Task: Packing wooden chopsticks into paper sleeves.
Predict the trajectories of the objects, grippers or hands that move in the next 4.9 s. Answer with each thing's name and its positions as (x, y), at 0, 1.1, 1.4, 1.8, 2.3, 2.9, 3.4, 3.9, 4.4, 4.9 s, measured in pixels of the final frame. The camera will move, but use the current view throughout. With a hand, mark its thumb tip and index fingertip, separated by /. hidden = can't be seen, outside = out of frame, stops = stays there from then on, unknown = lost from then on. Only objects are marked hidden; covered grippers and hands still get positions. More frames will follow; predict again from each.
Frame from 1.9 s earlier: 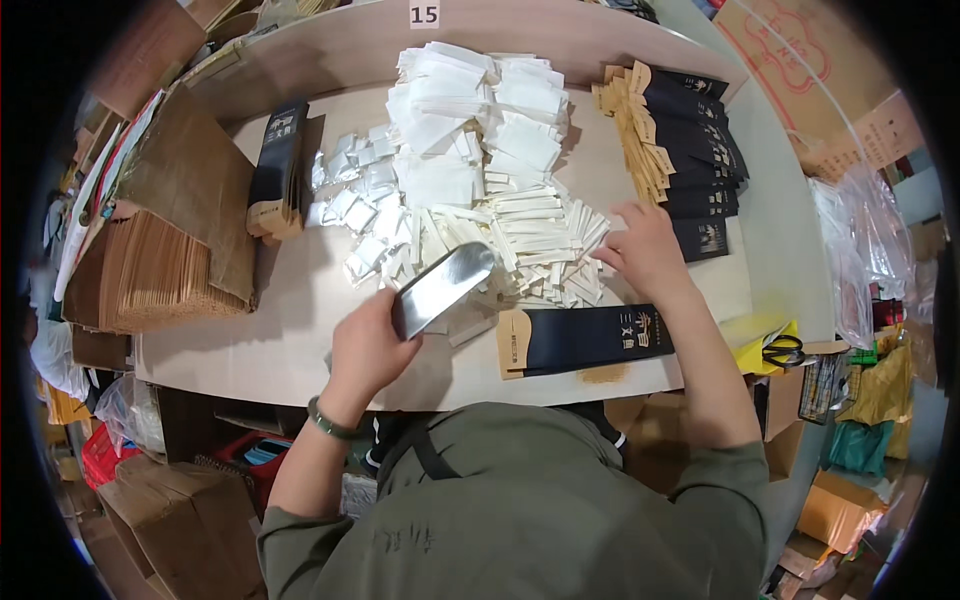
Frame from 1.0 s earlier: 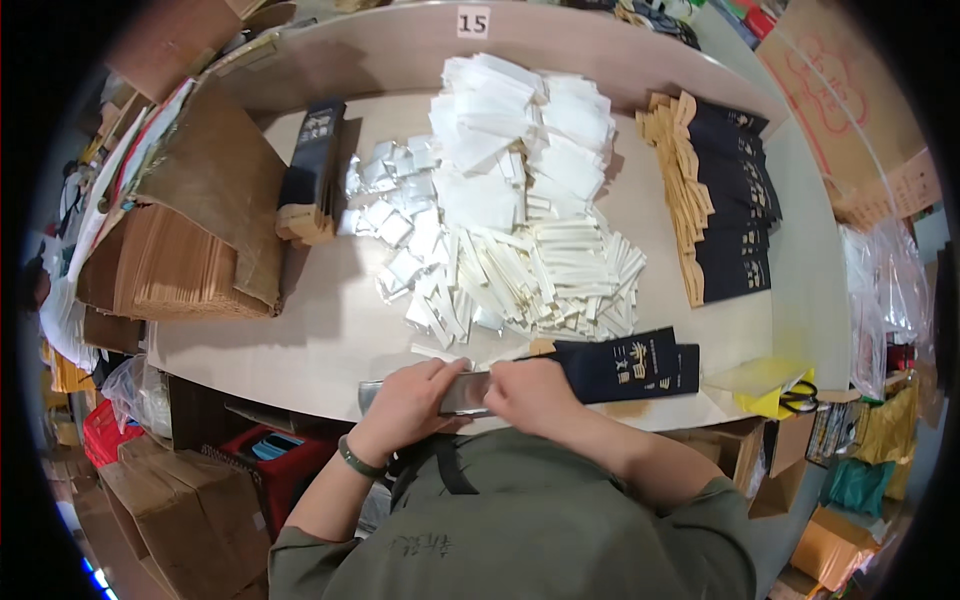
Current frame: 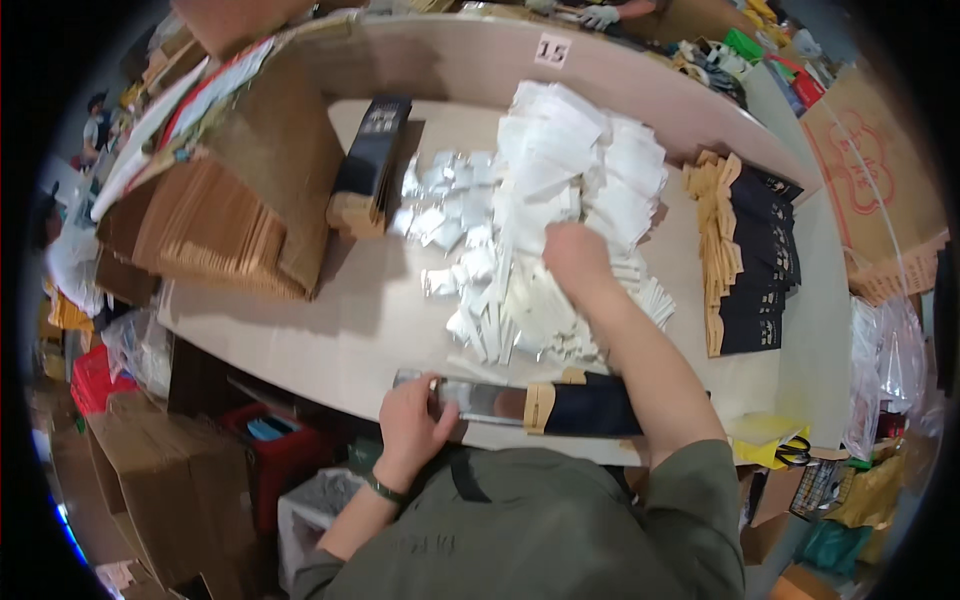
metal scoop: (477, 399) (457, 393) (457, 393) (457, 393) (514, 355) (515, 387) (465, 394) stops
black paper sleeve: (597, 408) (611, 406) (608, 412) (616, 409) (746, 331) stops
black paper sleeve: hidden hidden hidden hidden (611, 405) (641, 405) (595, 413) stops
pair of wooden chopsticks: hidden (426, 387) (485, 395) hidden hidden hidden hidden hidden hidden hidden
white folded napkin: (537, 235) (466, 402) (486, 386) hidden hidden hidden hidden hidden hidden hidden
bunch of white napkins: hidden hidden hidden hidden hidden hidden (552, 148) (549, 155) (529, 265) (519, 287)
left hand: (454, 404)/(437, 377) (350, 387)/(355, 382) (440, 393)/(447, 386) (520, 424)/(519, 384) (485, 426)/(479, 390) (466, 418)/(466, 371) (473, 252)/(459, 202) (480, 198)/(468, 155) (457, 234)/(467, 221) (422, 256)/(417, 253)
right hand: (552, 247)/(557, 245) (537, 433)/(544, 410) (529, 433)/(537, 409) (530, 422)/(530, 398) (619, 407)/(638, 386) (548, 396)/(562, 402) (544, 309)/(560, 307) (581, 190)/(561, 123) (559, 279)/(542, 222) (591, 347)/(595, 339)

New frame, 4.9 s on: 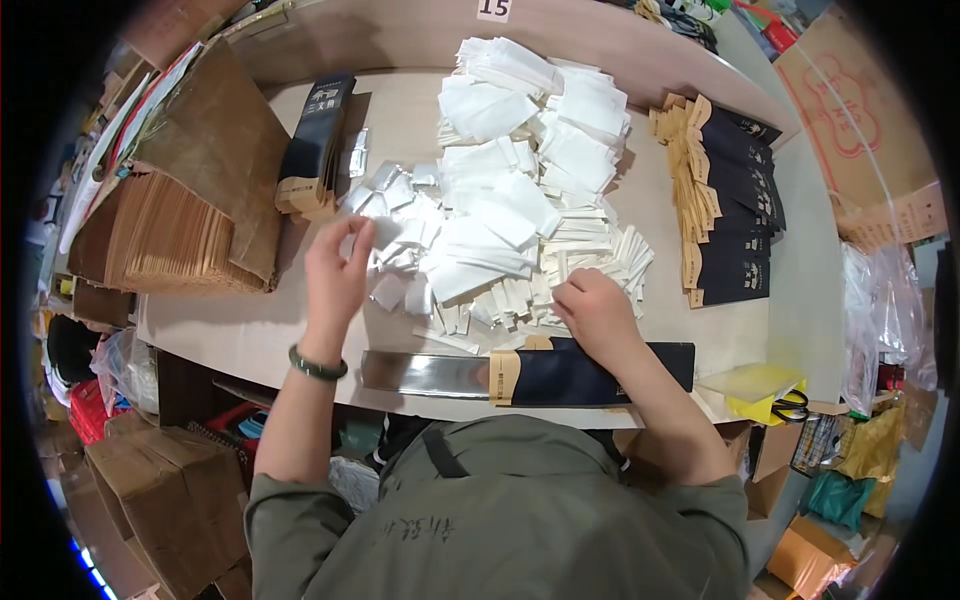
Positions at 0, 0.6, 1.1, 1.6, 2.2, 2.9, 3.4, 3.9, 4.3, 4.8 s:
metal scoop: (435, 375) (435, 375) (435, 375) (435, 375) (435, 375) (532, 357) (473, 370) (437, 375) stops
black paper sleeve: (570, 376) (570, 376) (570, 376) (590, 374) (584, 378) (727, 286) stops
black paper sleeve: hidden hidden hidden hidden hidden (663, 362) (618, 367) (569, 369) stops
pair of wooden chopsticks: hidden hidden hidden (417, 381) (459, 352) hidden hidden hidden hidden hidden
white folded napkin: hidden (486, 230) (427, 369) (438, 371) (457, 369) hidden hidden hidden hidden hidden
white folded napkin: hidden hidden hidden hidden hidden hidden hidden hidden (484, 233) (450, 284)
left hand: (369, 232)/(366, 230) (327, 316)/(314, 291) (198, 231)/(198, 227) (337, 373)/(340, 370) (445, 356)/(444, 342) (494, 421)/(488, 387) (434, 405)/(427, 354) (400, 295)/(389, 270) (381, 335)/(389, 319) (189, 228)/(181, 219)
right hand: (562, 307)/(565, 298) (515, 224)/(519, 221) (444, 372)/(450, 367) (497, 399)/(505, 377) (499, 397)/(499, 369) (583, 371)/(588, 340) (524, 360)/(537, 366) (558, 288)/(575, 263) (516, 225)/(520, 219) (475, 278)/(483, 276)

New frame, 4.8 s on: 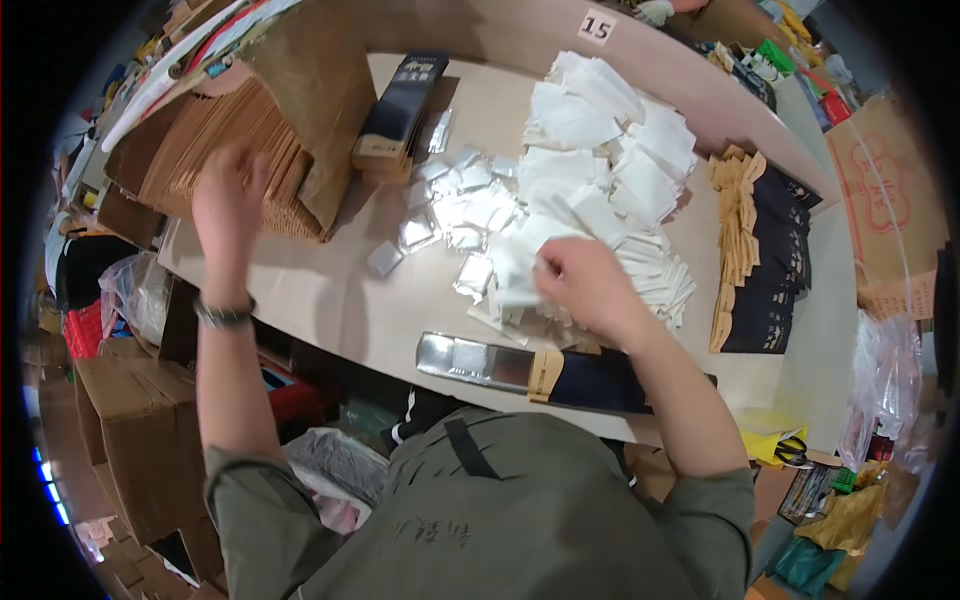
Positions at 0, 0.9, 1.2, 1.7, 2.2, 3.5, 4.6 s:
metal scoop: (480, 361) (480, 361) (480, 361) (471, 354) (613, 384) (490, 356) (490, 356)
black paper sleeve: (597, 379) (622, 383) (609, 392) (612, 387) (751, 339) stops
black paper sleeve: hidden hidden hidden hidden (701, 393) (623, 380) (623, 380)
pair of wooden chopsticks: hidden (442, 367) (498, 366) hidden hidden hidden hidden
white folded napkin: (516, 274) (478, 359) (498, 354) hidden hidden hidden hidden
left hand: (259, 155)/(251, 144) (368, 357)/(372, 351) (482, 371)/(489, 359) (448, 349)/(451, 299) (538, 440)/(556, 392) (374, 265)/(362, 253) (265, 166)/(267, 159)
right hand: (541, 274)/(547, 274) (537, 402)/(545, 374) (516, 405)/(521, 373) (484, 366)/(491, 360) (590, 427)/(594, 389) (629, 278)/(638, 275) (503, 367)/(512, 364)

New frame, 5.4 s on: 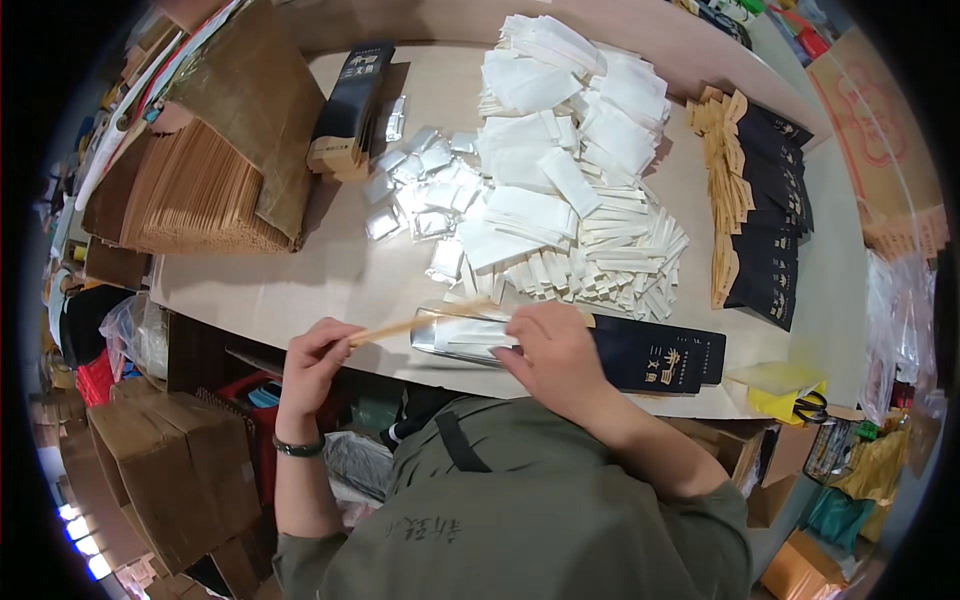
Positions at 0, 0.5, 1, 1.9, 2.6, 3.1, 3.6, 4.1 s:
metal scoop: (458, 333) (458, 333) (528, 333) (504, 354) (448, 353) stops
black paper sleeve: (622, 355) (611, 366) (684, 321) (763, 296) stops
black paper sleeve: hidden hidden (613, 363) (643, 347) (614, 365) (614, 365) (614, 365) (637, 355)
pair of wooden chopsticks: (417, 321) (480, 327) hidden hidden hidden hidden hidden hidden
white folded napkin: hidden hidden hidden hidden hidden (532, 228) (468, 350) (476, 340)
left hand: (351, 342)/(358, 342) (452, 323)/(457, 311) (461, 358)/(451, 321) (455, 390)/(457, 330) (390, 243)/(381, 228) (401, 285)/(399, 272) (238, 189)/(223, 176) (189, 217)/(193, 210)
right hand: (499, 358)/(510, 333) (527, 374)/(537, 344) (579, 336)/(591, 332) (534, 348)/(540, 346) (621, 271)/(628, 269) (576, 209)/(581, 206) (488, 353)/(489, 344) (512, 349)/(519, 335)

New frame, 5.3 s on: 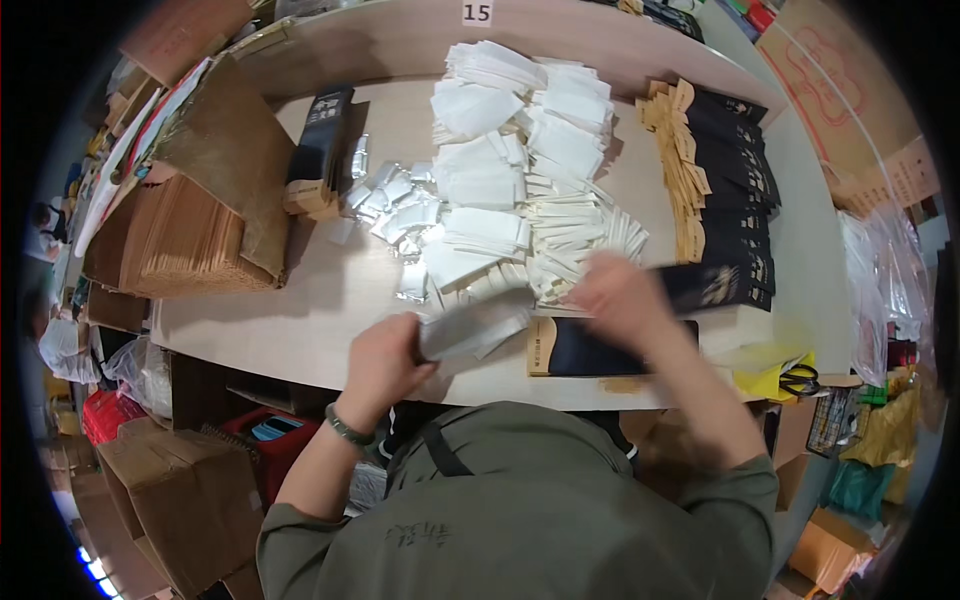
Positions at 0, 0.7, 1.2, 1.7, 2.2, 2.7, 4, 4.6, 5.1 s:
metal scoop: (474, 324) (484, 333) (414, 353) (414, 353) (414, 353) (414, 353) (414, 353) (414, 353) (477, 308)
black paper sleeve: (675, 288) (727, 283) (727, 283) (727, 283) (727, 283) (727, 283) (727, 283) (727, 283) hidden
black paper sleeve: (600, 346) (621, 344) (559, 355) (559, 355) (559, 355) (559, 355) (588, 351) (588, 364) (726, 296)
white folded napkin: hidden hidden hidden hidden (487, 232) (489, 217) (447, 379) hidden hidden
left hand: (434, 365)/(415, 339) (437, 385)/(433, 337) (415, 253)/(398, 206) (405, 184)/(390, 159) (378, 222)/(388, 205) (451, 375)/(472, 354) (358, 386)/(359, 385) (480, 361)/(480, 335) (452, 386)/(435, 358)
right hand: (580, 318)/(587, 300) (524, 345)/(538, 350) (560, 287)/(575, 281) (589, 271)/(590, 265) (527, 235)/(531, 231) (506, 218)/(514, 215) (515, 392)/(522, 370) (501, 384)/(494, 350) (616, 316)/(629, 297)

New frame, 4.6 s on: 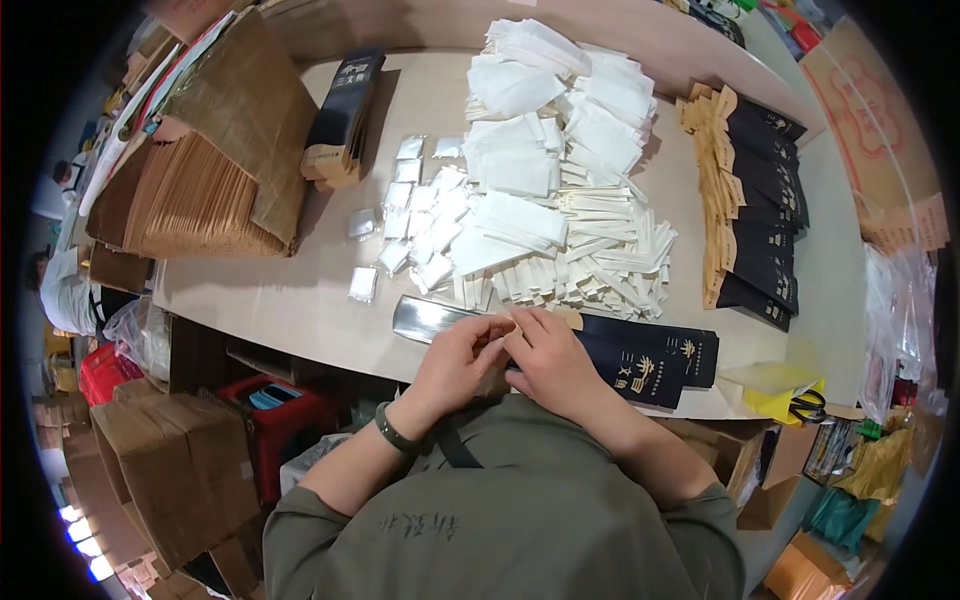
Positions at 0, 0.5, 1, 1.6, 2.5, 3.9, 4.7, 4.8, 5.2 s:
metal scoop: (435, 319) (503, 296) (508, 319) (414, 339) (414, 339) (414, 339) (618, 403) (578, 347) (494, 349)
black paper sleeve: (607, 364) (750, 310) (750, 310) (750, 310) (750, 310) (750, 310) hidden hidden hidden
black paper sleeve: hidden (628, 347) (643, 352) (585, 350) (585, 350) (595, 361) (749, 314) stops
white folded napkin: hidden hidden hidden (524, 218) (479, 275) (474, 341) hidden hidden hidden
small silver packet: (363, 283) (363, 283) (363, 283) (366, 278) (450, 340) hidden hidden hidden hidden
left hand: (495, 349)/(497, 322) (463, 373)/(448, 342) (452, 365)/(446, 320) (380, 301)/(358, 272) (227, 185)/(219, 179) (468, 337)/(467, 327) (550, 420)/(557, 367) (512, 389)/(501, 356) (447, 381)/(446, 327)
right hand: (514, 375)/(510, 339) (638, 316)/(653, 299) (544, 345)/(560, 345) (619, 298)/(631, 290) (508, 287)/(513, 284) (509, 378)/(511, 342) (556, 368)/(566, 338) (546, 355)/(565, 334) (544, 338)/(553, 341)

